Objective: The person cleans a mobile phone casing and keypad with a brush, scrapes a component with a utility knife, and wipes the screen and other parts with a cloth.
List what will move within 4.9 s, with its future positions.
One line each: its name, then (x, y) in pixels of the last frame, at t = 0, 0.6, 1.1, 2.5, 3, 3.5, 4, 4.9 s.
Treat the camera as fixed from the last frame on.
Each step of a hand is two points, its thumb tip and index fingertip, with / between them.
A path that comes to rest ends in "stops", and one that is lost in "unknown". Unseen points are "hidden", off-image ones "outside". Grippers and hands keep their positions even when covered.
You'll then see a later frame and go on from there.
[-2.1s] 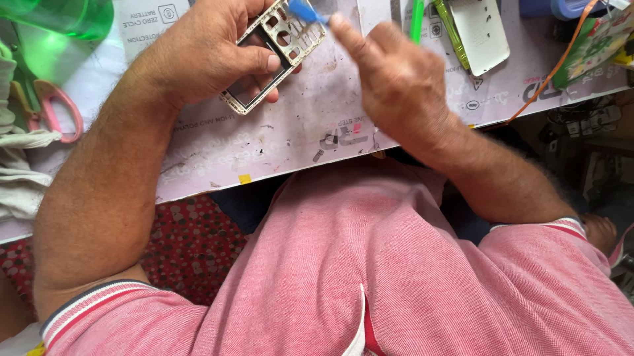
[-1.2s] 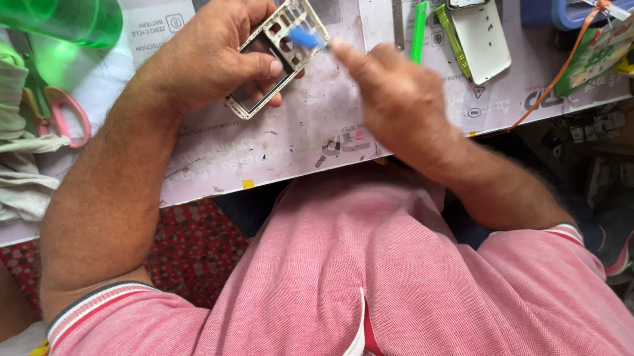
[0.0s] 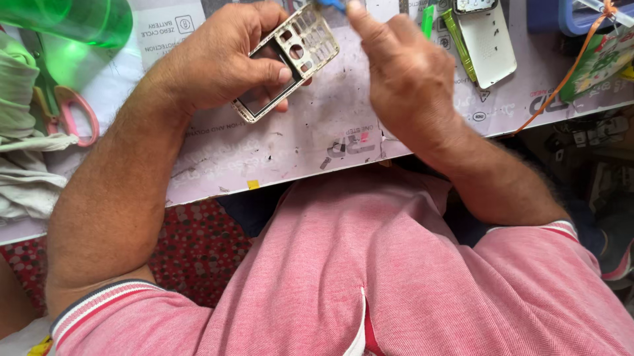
white phone front casing: (286, 61) (286, 64) (280, 90) hidden hidden (270, 111) (284, 116) (332, 86)
blue toothbrush: (341, 6) (314, 53) (385, 29) (326, 105) (329, 105) (317, 117) (310, 131) (328, 108)
left hand: (288, 77)/(303, 53) (288, 77)/(301, 56) (283, 102)/(316, 71) unknown
right hand: (363, 56)/(342, 20) (356, 68)/(320, 41) (369, 63)/(367, 19) (372, 112)/(330, 103) (360, 115)/(333, 102) (358, 133)/(318, 115) (352, 137)/(306, 124) (375, 104)/(336, 109)

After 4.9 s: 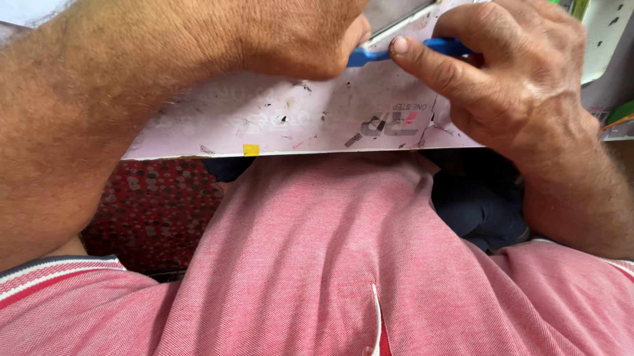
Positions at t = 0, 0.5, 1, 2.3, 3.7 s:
white phone front casing: (388, 20) (395, 20) (397, 17) (375, 34) (378, 35)
blue toothbrush: (386, 53) (353, 72) (390, 50) (350, 69) (431, 84)
left hand: (365, 55)/(348, 35) (365, 59)/(344, 38) (366, 54)/(338, 48) (363, 49)/(343, 37) (353, 46)/(340, 33)
right hand: (448, 65)/(407, 60) (406, 62)/(381, 60) (400, 51)/(387, 47) (401, 67)/(383, 60) (475, 85)/(450, 84)

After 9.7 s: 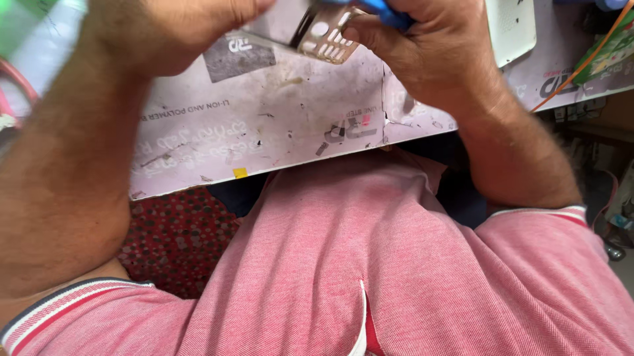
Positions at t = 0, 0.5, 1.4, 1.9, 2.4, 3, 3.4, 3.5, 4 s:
white phone front casing: (305, 30) (283, 49) (267, 62) (269, 62) (269, 63) (264, 61) (265, 60) (267, 62) (270, 65)
blue toothbrush: (381, 10) (282, 16) (310, 72) (316, 72) (306, 63) (308, 66) (313, 70) (335, 46) (316, 76)
left hand: (278, 11)/(257, 18) (265, 57)/(253, 47) (277, 54)/(254, 41) (269, 60)/(261, 40) (272, 60)/(263, 37) (274, 55)/(253, 35) (274, 51)/(255, 40) (274, 53)/(254, 41) (272, 58)/(266, 33)
right hand: (352, 36)/(356, 21) (344, 35)/(346, 18) (363, 115)/(326, 69) (349, 112)/(319, 65) (348, 107)/(316, 56) (353, 107)/(323, 59) (362, 102)/(338, 62) (361, 98)/(337, 59) (371, 95)/(337, 58)

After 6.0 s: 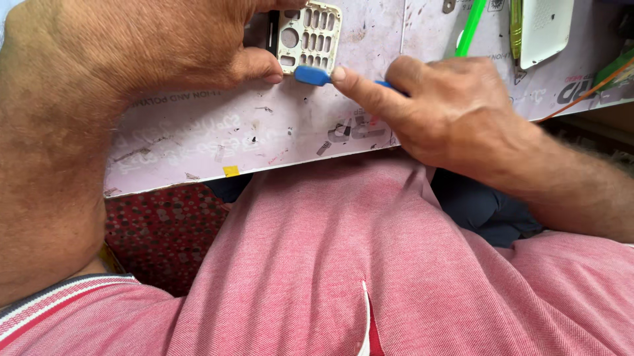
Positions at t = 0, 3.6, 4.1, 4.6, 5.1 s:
blue toothbrush: (332, 79) outside stops
green utility knife: (471, 28) (404, 106) (387, 115) (394, 117) (396, 114)
right hand: (390, 100)/(347, 65) (378, 102)/(381, 67) (362, 100)/(376, 86) (363, 106)/(376, 90) (362, 101)/(374, 87)

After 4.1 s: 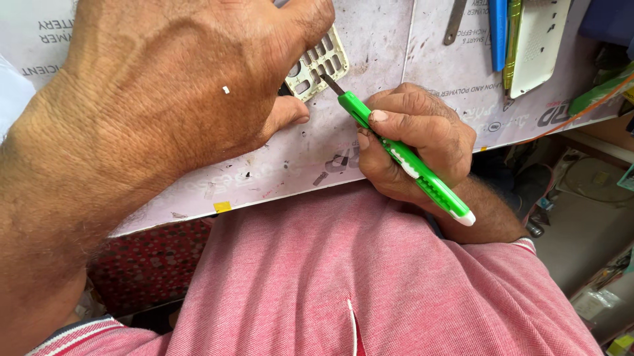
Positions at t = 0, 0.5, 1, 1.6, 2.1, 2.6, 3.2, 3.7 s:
green utility knife: (401, 153) (409, 157) (411, 153) (414, 154) (405, 148) (405, 148) (408, 147) (403, 147)
left hand: (297, 99)/(284, 36) (297, 98)/(285, 36) (296, 96)/(289, 32) (291, 100)/(289, 27) (291, 110)/(289, 18) stops

